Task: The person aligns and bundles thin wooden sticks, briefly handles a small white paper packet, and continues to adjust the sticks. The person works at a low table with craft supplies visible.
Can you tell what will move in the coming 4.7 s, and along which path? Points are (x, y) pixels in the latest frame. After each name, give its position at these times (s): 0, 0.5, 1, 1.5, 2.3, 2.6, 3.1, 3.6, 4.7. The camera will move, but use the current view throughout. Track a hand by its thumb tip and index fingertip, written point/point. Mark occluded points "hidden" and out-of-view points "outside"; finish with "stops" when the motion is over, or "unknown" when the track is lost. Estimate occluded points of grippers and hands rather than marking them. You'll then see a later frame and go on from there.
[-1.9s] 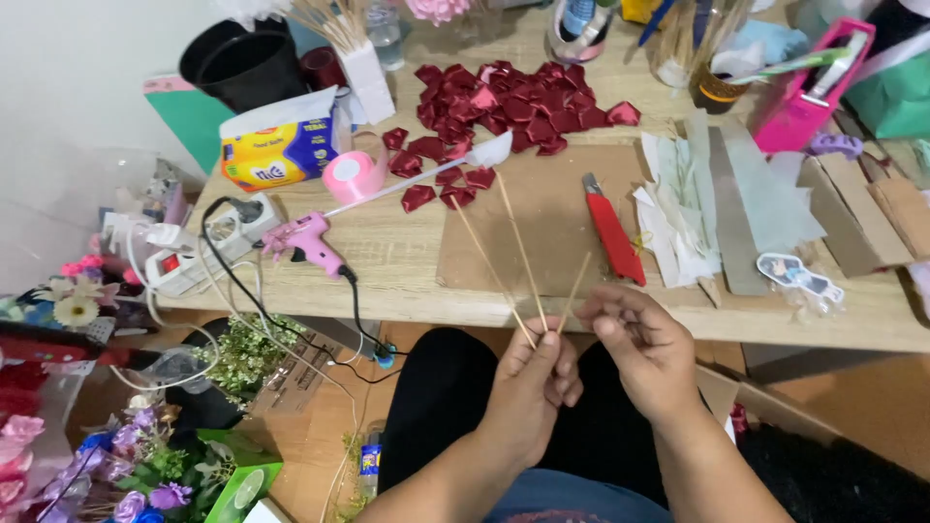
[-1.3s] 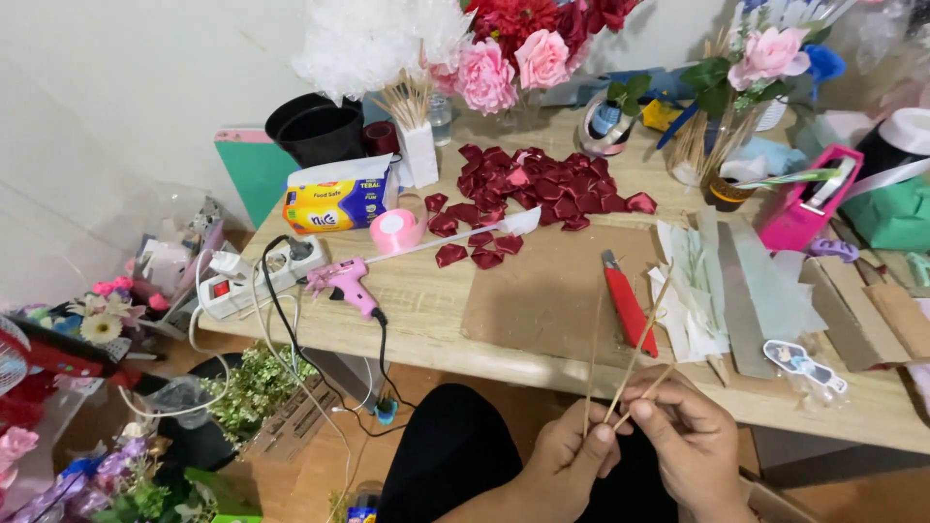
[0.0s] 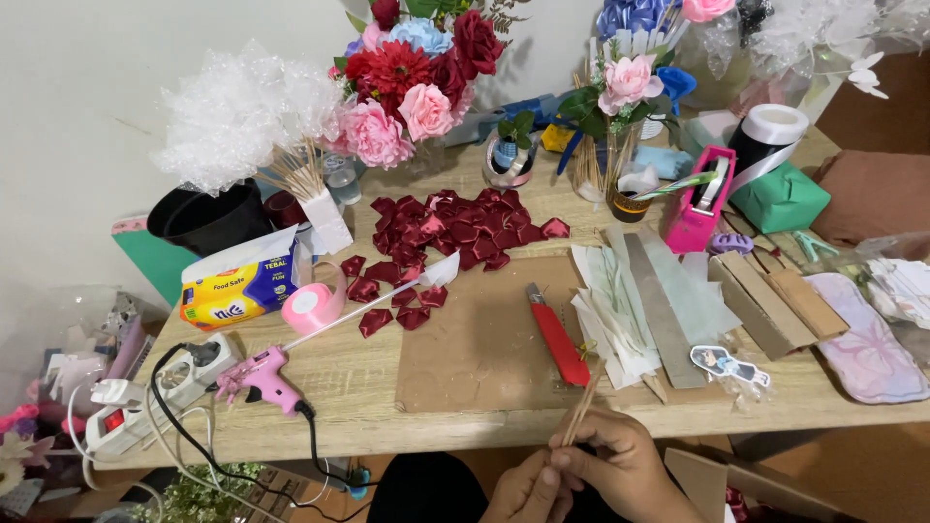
bunch of thin wooden sticks: (581, 410) (592, 420) (569, 402) (567, 402) (585, 413) (587, 413) (597, 416) (587, 410) (601, 409)
left hand: (550, 467)/(576, 488) (555, 474)/(572, 487) (541, 459)/(558, 473) (546, 464)/(559, 477) (547, 477)/(555, 467) (550, 481)/(551, 477) (548, 484)/(550, 475) (553, 494)/(552, 493) (563, 514)/(563, 499)
right hand: (555, 454)/(556, 450) (555, 456)/(565, 456) (558, 445)/(553, 424) (552, 445)/(549, 449) (558, 456)/(556, 460) (561, 462)/(557, 464) (562, 467)/(556, 469) (564, 475)/(557, 466) (581, 474)/(579, 469)

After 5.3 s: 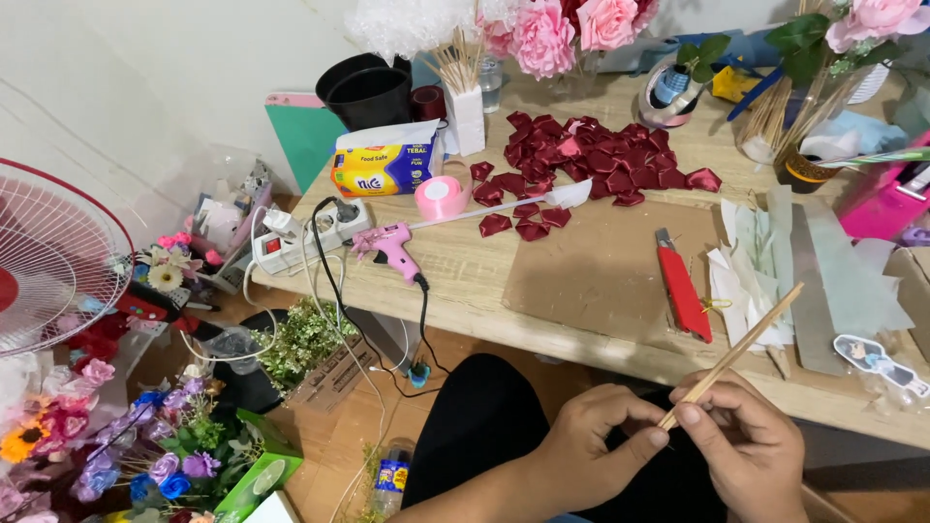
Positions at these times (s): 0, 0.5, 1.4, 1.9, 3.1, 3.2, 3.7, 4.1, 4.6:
bunch of thin wooden sticks: (731, 356) (728, 355) (752, 357) (799, 371) (756, 353) (751, 352) (746, 348) (746, 345) (758, 361)
right hand: (684, 408)/(683, 403) (685, 407)/(684, 403) (706, 399)/(705, 396) (745, 396)/(742, 397) (703, 394)/(699, 388) (702, 394)/(698, 387) (687, 399)/(697, 380) (686, 398)/(691, 387) (705, 405)/(706, 394)

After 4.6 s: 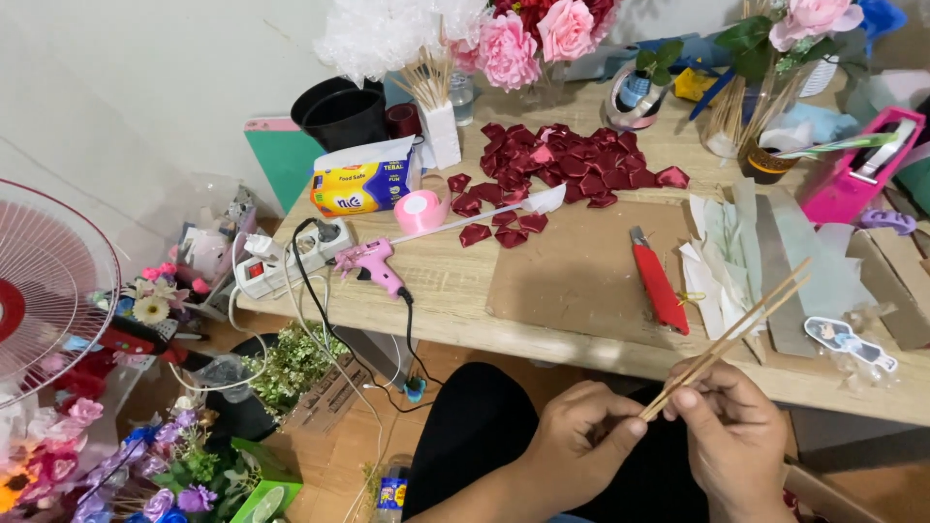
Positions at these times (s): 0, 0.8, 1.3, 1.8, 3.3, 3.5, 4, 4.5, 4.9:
bunch of thin wooden sticks: (724, 343) (720, 338) (722, 341) (720, 343) (723, 364) (713, 365) (714, 353) (727, 367) (733, 371)
left hand: (643, 421)/(647, 419) (644, 416)/(647, 412) (644, 413)/(647, 409) (632, 405)/(637, 408) (636, 416)/(648, 430) (635, 419)/(647, 442) (642, 420)/(645, 422) (636, 426)/(642, 427) (632, 422)/(642, 428)
right hand: (681, 389)/(681, 379) (677, 385)/(680, 375) (695, 380)/(687, 377) (694, 382)/(686, 381) (693, 405)/(684, 401) (692, 409)/(679, 400) (695, 394)/(696, 396) (691, 405)/(683, 401) (686, 409)/(681, 407)

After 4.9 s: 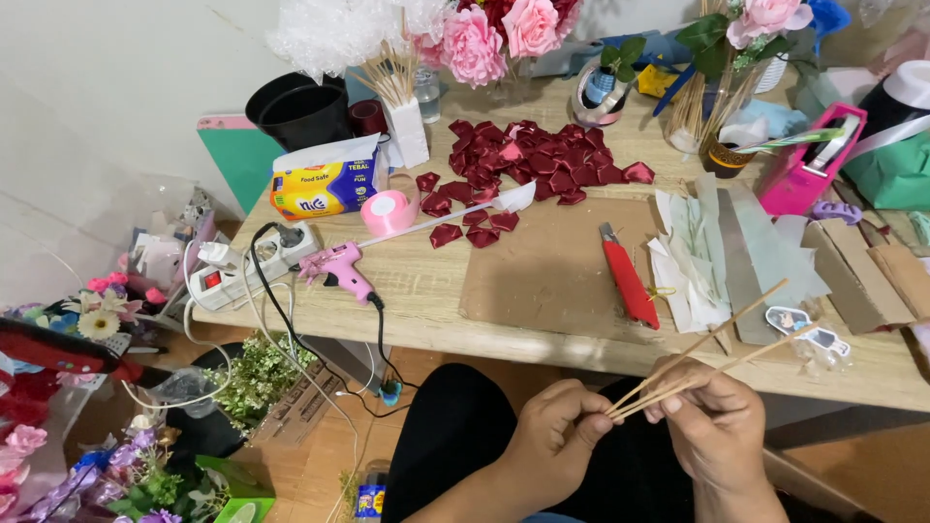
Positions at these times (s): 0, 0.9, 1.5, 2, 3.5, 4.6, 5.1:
bunch of thin wooden sticks: (703, 359) (705, 360) (681, 375) (661, 348) (655, 342) (691, 372) (692, 371)
left hand: (609, 415)/(619, 420) (608, 413)/(622, 426) (606, 425)/(617, 452) (609, 420)/(623, 438) (604, 414)/(609, 420) (599, 419)/(604, 426) (605, 424)/(613, 436)
right hand: (661, 398)/(655, 397) (665, 403)/(660, 397) (646, 412)/(648, 414) (639, 396)/(642, 388) (635, 388)/(635, 388) (647, 403)/(644, 407) (652, 407)/(650, 402)

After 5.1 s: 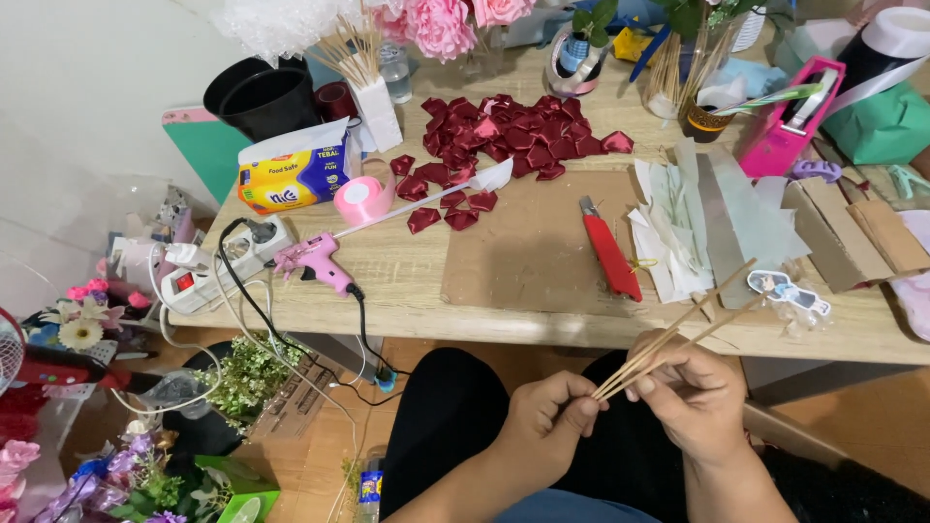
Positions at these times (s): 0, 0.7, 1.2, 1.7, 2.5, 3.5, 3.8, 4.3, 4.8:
bunch of thin wooden sticks: (677, 338) (683, 354) (698, 365) (687, 345) (685, 331) (671, 302) (616, 312) (578, 264) (591, 269)
left hand: (593, 397)/(603, 408) (599, 403)/(607, 416) (608, 418)/(618, 435) (609, 411)/(617, 427) (612, 402)/(631, 409) (614, 395)/(619, 381) (601, 380)/(600, 376) (584, 365)/(579, 367) (568, 349)/(568, 346)
right hand: (639, 378)/(636, 373) (644, 389)/(647, 386) (654, 403)/(655, 405) (663, 415)/(656, 381) (637, 376)/(633, 367) (643, 348)/(637, 322) (608, 350)/(602, 334) (578, 347)/(579, 347) (612, 330)/(607, 327)

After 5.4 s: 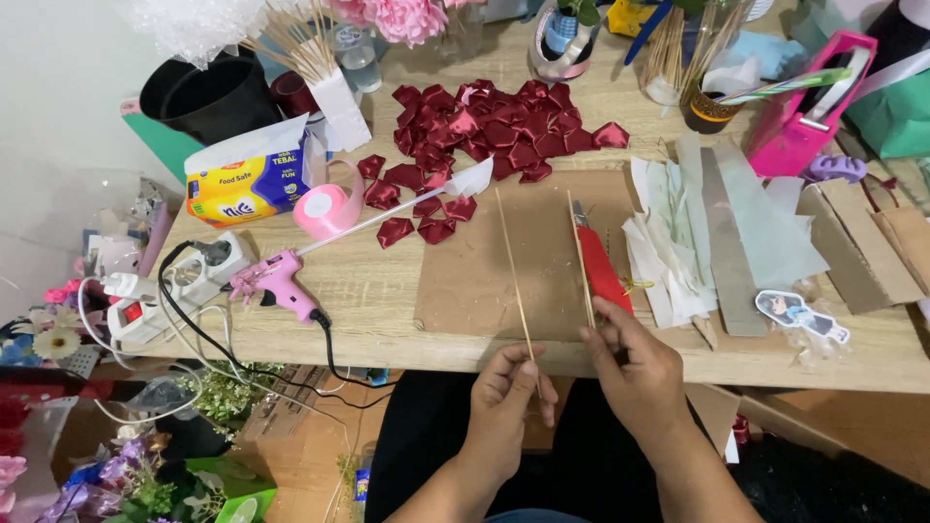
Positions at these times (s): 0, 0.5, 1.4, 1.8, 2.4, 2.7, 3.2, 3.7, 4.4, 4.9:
folded white tissue paper: (471, 179) (471, 179) (481, 173) (478, 172) (496, 271) (545, 395) (598, 477) (619, 441) (565, 408) (575, 414)
left hand: (532, 362)/(546, 354) (540, 364)/(546, 350) (488, 193)/(469, 184) (484, 186)/(467, 186) (479, 268)/(478, 275) (525, 368)/(519, 373) outside/(561, 411) (612, 459)/(590, 422) (540, 426)/(532, 417) (561, 440)/(550, 421)
right hand: (587, 338)/(599, 301) (583, 332)/(592, 311) (562, 353)/(565, 339) (560, 359)/(563, 347) (581, 370)/(589, 346) (603, 391)/(628, 355) (595, 414)/(596, 417) (605, 404)/(608, 409) (594, 400)/(597, 400) (586, 409)/(619, 347)

